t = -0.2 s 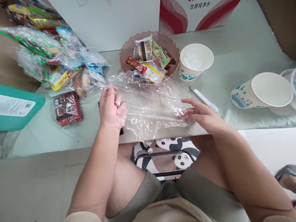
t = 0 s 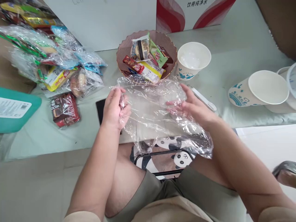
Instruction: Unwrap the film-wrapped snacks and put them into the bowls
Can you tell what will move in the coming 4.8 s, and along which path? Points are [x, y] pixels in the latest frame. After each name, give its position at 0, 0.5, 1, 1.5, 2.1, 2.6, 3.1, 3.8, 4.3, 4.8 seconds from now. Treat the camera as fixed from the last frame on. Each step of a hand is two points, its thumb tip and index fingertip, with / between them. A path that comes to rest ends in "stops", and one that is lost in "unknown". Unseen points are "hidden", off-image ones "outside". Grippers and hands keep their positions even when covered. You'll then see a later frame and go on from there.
clear cling film piece: [160, 114] [160, 111] [158, 109] [159, 104] [158, 104] [153, 109] [155, 108] [165, 106] [162, 100] [160, 109]
left hand: [125, 84]/[123, 93] [117, 83]/[119, 99] [116, 89]/[119, 103] [128, 101]/[117, 93] [124, 104]/[122, 104] [118, 93]/[116, 95] [124, 92]/[122, 97] [141, 108]/[152, 96] [153, 111]/[153, 105] [152, 116]/[152, 117]
right hand: [178, 106]/[177, 88] [189, 107]/[193, 87] [198, 101]/[202, 87] [196, 101]/[198, 94] [190, 104]/[195, 107] [176, 117]/[182, 95] [207, 95]/[209, 83] [170, 99]/[172, 102] [173, 109]/[173, 98] [169, 117]/[170, 118]

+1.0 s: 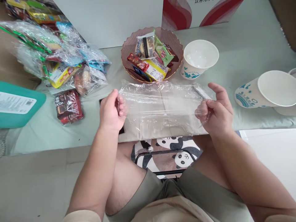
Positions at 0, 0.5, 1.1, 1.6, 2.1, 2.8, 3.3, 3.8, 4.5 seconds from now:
clear cling film piece: [162, 108] [162, 103] [162, 103] [157, 108] [158, 107] [169, 105] [165, 99] [164, 108] [165, 116]
left hand: [120, 86]/[122, 101] [132, 99]/[121, 91] [128, 102]/[126, 102] [122, 90]/[120, 93] [129, 90]/[126, 95] [146, 106]/[156, 94] [157, 110]/[157, 104] [156, 115]/[156, 116] [164, 114]/[158, 112]
right hand: [203, 100]/[208, 86] [202, 101]/[204, 93] [195, 103]/[200, 107] [181, 117]/[187, 95] [214, 95]/[215, 83] [174, 98]/[177, 101] [178, 108]/[178, 97] [173, 117]/[174, 117] [172, 115]/[171, 115]

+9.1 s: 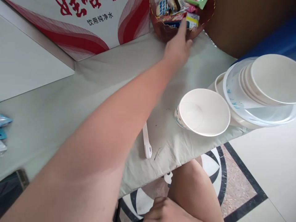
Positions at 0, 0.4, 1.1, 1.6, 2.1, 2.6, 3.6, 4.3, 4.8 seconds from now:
pink scalloped bowl: [182, 15] [177, 21] stops
white paper cup with blue print: [202, 112] [202, 112] [202, 112] [202, 112] [202, 112] [202, 112] [202, 112] [197, 116] [111, 110]
stack of paper cups: [268, 81] [268, 81] [268, 81] [268, 81] [266, 78] outside hidden [267, 99] [267, 99]
clear plastic bowl: [257, 96] [257, 96] [257, 96] [257, 96] [257, 96] [276, 94] outside [42, 120] [40, 121]
left hand: [186, 42]/[186, 38] [92, 143]/[101, 122] outside [5, 210]/outside [56, 172]/[39, 171] [260, 151]/[287, 167] [266, 46]/[279, 51] [40, 150]/[56, 138] outside

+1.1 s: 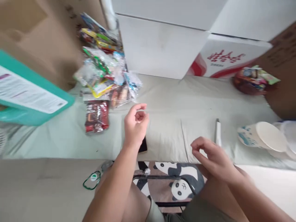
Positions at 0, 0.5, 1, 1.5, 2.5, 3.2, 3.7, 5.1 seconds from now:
white paper cup with blue print: [261, 137] [261, 137] [261, 137] [261, 137] [261, 137] [260, 132] [208, 104] [211, 104]
stack of paper cups: [291, 136] [291, 136] outside outside outside outside outside hidden
clear plastic bowl: [287, 141] [287, 141] [287, 141] outside outside [180, 91] stops
pink pastry packet: [120, 96] [120, 96] hidden hidden hidden hidden hidden [166, 118]
left hand: [149, 116]/[146, 107] [177, 120]/[175, 110] [191, 118]/[191, 112] outside outside [177, 104]/[180, 103] [172, 117]/[169, 124] [152, 126]/[146, 113]
right hand: [196, 149]/[195, 152] outside outside outside outside [273, 143]/[266, 144] [212, 114]/[208, 112] [167, 119]/[167, 121]

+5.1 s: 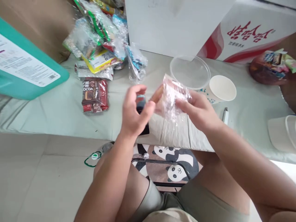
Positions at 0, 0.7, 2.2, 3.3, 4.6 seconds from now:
white utility knife: [225, 116] [227, 120] [201, 133] [231, 120] [239, 122]
pink pastry packet: [170, 99] [188, 110] [192, 106] [197, 112] [203, 114]
clear cling film piece: [173, 101] [190, 111] [194, 107] [198, 113] [206, 109]
left hand: [156, 101]/[149, 89] [188, 120]/[188, 104] [194, 113]/[189, 105] [189, 122]/[193, 103] [202, 108]/[199, 106]
right hand: [173, 96]/[171, 101] [221, 116]/[228, 112] [195, 128]/[194, 138] [242, 122]/[237, 121] [225, 101]/[217, 94]

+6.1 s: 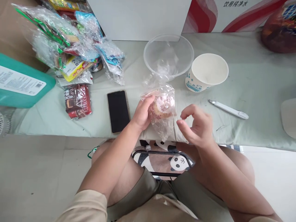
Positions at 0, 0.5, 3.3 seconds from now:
pink pastry packet: [162, 105] [169, 112] [202, 106]
clear cling film piece: [161, 102] [169, 109] [109, 103]
left hand: [154, 92]/[162, 95] [168, 102]/[169, 101] [58, 49]/[64, 59]
right hand: [174, 120]/[179, 121] [184, 104]/[183, 108] [201, 106]/[196, 95]

